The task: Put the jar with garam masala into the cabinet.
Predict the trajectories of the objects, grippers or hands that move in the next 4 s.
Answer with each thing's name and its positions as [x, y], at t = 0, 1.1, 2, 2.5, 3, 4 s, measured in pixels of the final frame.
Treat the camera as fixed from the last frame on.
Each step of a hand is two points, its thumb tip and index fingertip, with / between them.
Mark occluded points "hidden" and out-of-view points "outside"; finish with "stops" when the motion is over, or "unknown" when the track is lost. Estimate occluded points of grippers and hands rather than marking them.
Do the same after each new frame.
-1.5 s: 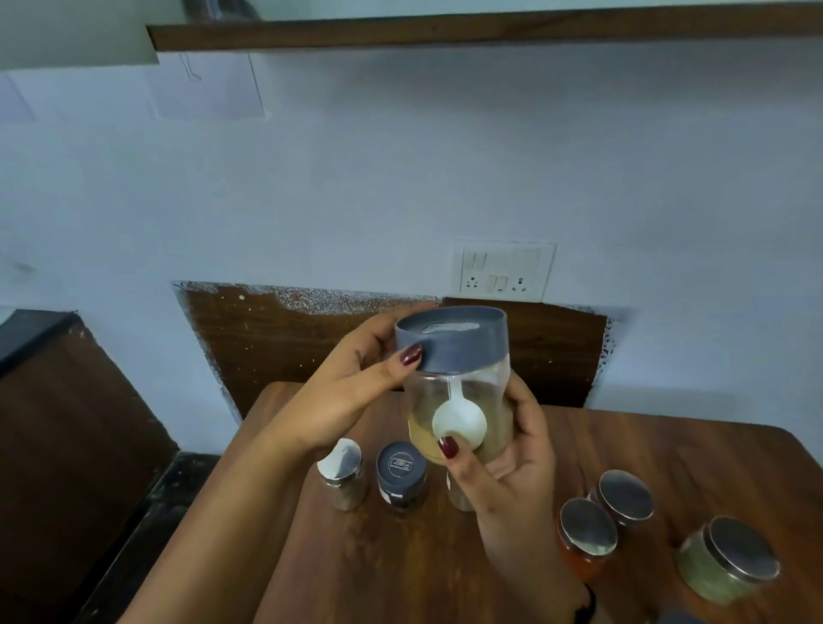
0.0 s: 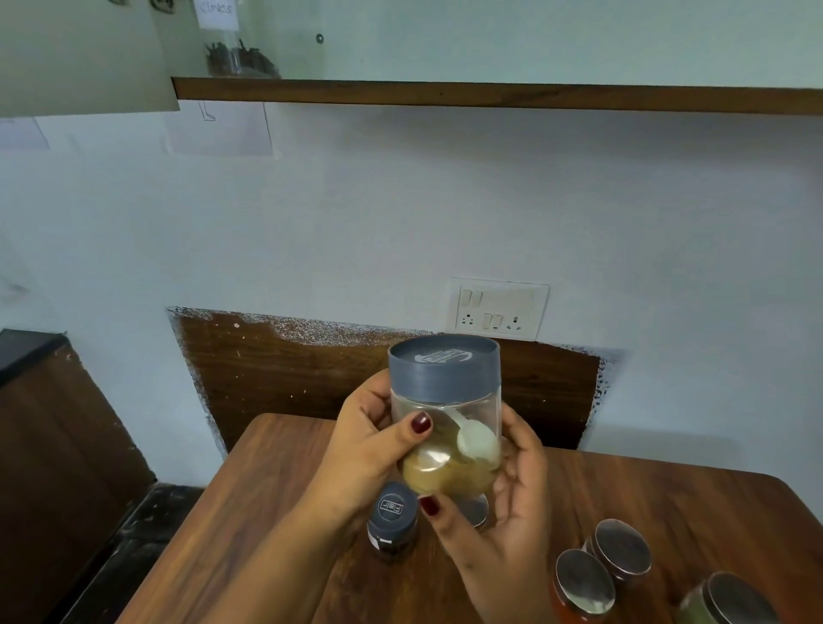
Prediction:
garam masala jar with grey lid: [446, 414] [443, 418] [445, 399] [422, 382] [409, 307] outside
left hand: [443, 410]/[443, 374] [384, 366]/[415, 360] [381, 358]/[438, 354] [372, 369]/[410, 366] [363, 298]/[377, 271] [292, 48]/[276, 6]
right hand: [422, 494]/[493, 403] [444, 487]/[480, 416] [435, 454]/[472, 385] [424, 441]/[461, 363] [409, 363]/[448, 301] [319, 52]/[344, 18]

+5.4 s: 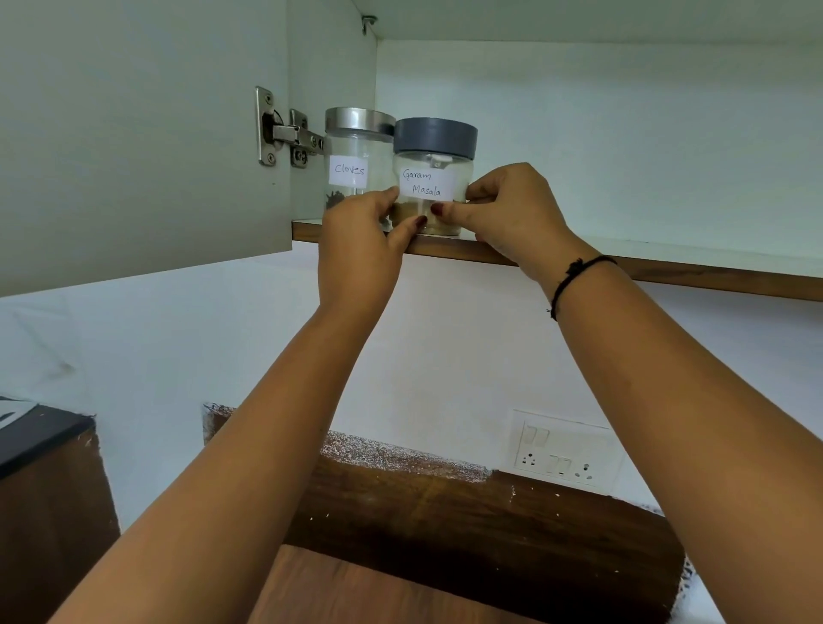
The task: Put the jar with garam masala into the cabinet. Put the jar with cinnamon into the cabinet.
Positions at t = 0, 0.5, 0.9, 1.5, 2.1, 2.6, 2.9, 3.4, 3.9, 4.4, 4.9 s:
cinnamon jar with steel lid: outside outside outside outside outside outside outside outside [383, 623] [501, 596] [614, 620]
left hand: [417, 212]/[392, 181] [435, 252]/[423, 227] [438, 317]/[454, 304] [391, 547]/[413, 545] outside outside outside outside [384, 614]/[373, 557] [471, 542]/[479, 503] outside/[568, 583]
right hand: [428, 199]/[460, 207] [481, 240]/[482, 250] [517, 313]/[496, 326] [476, 554]/[463, 570] outside outside outside outside/[364, 623] outside/[412, 580] outside/[522, 546] outside/[670, 585]

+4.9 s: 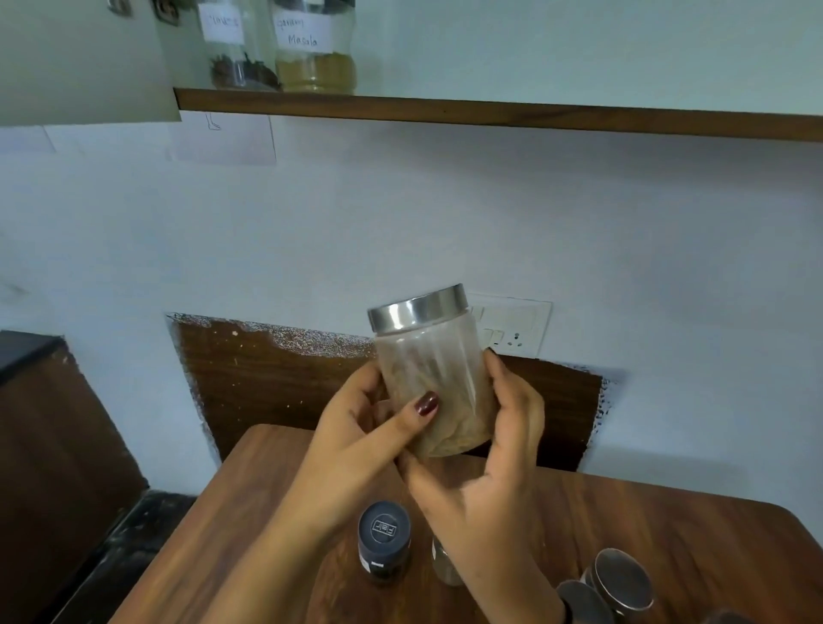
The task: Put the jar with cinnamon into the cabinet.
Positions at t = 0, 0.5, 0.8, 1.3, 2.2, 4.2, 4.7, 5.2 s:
cinnamon jar with steel lid: [432, 372] [434, 391] [431, 389] [405, 381] [415, 406] [428, 360] [435, 271] [410, 35]
left hand: [427, 401]/[426, 371] [410, 411]/[432, 390] [349, 338]/[429, 365] [341, 316]/[451, 336] [353, 327]/[454, 357] [390, 307]/[419, 301] unknown
right hand: [394, 441]/[492, 357] [398, 481]/[475, 363] [397, 475]/[447, 370] [417, 481]/[451, 380] [400, 479]/[445, 392] [407, 430]/[456, 353] [423, 335]/[462, 274] [397, 104]/[439, 62]

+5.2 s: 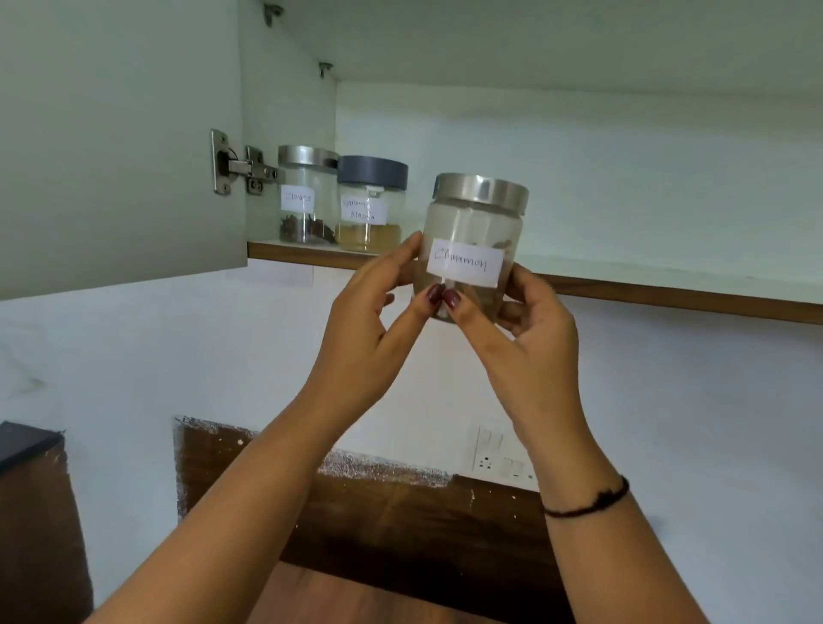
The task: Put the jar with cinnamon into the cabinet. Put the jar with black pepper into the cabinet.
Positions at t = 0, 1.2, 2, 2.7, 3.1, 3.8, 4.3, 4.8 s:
cinnamon jar with steel lid: [468, 248] [441, 209] [439, 209] [440, 212] [440, 235] stops
left hand: [432, 280]/[427, 240] [412, 249]/[403, 216] [417, 246]/[407, 213] [416, 253]/[411, 228] [408, 425]/[418, 408] [379, 564]/[386, 535] outside/[376, 614] outside
right hand: [450, 292]/[484, 254] [429, 236]/[472, 218] [429, 237]/[480, 235] [460, 282]/[463, 272] [483, 468]/[476, 477] [438, 546]/[428, 552] [423, 602]/[418, 613] outside

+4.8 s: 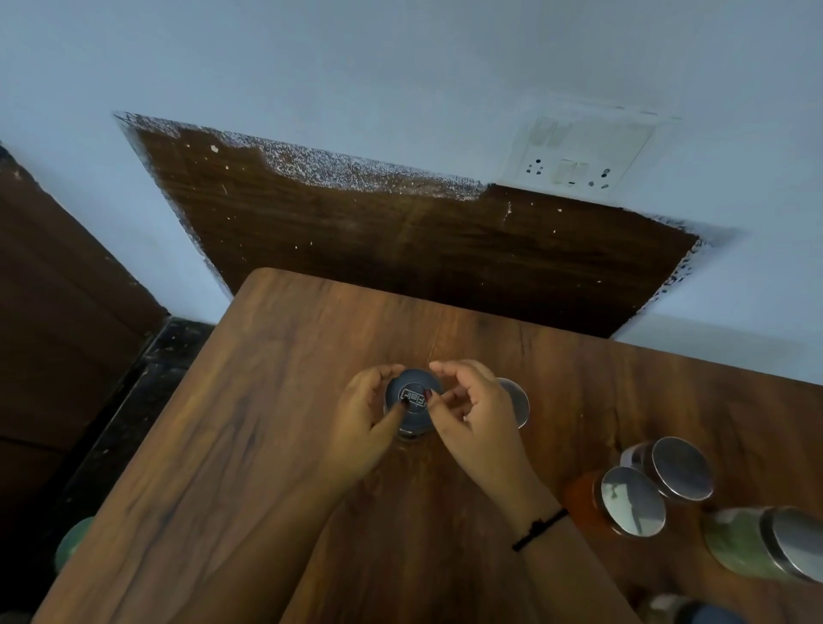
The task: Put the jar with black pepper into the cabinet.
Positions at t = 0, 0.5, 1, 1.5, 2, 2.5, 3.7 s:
black pepper jar with grey lid: [411, 404] [411, 402] [409, 404] [405, 391] [441, 358] [634, 303] hidden
left hand: [404, 403]/[404, 372] [425, 421]/[400, 370] [427, 427]/[402, 370] [421, 420]/[389, 360] [460, 404]/[420, 302] [654, 355]/[585, 168] unknown
right hand: [428, 393]/[430, 364] [430, 419]/[433, 358] [424, 429]/[430, 368] [426, 420]/[434, 355] [447, 413]/[490, 325] [585, 398]/[711, 240] unknown

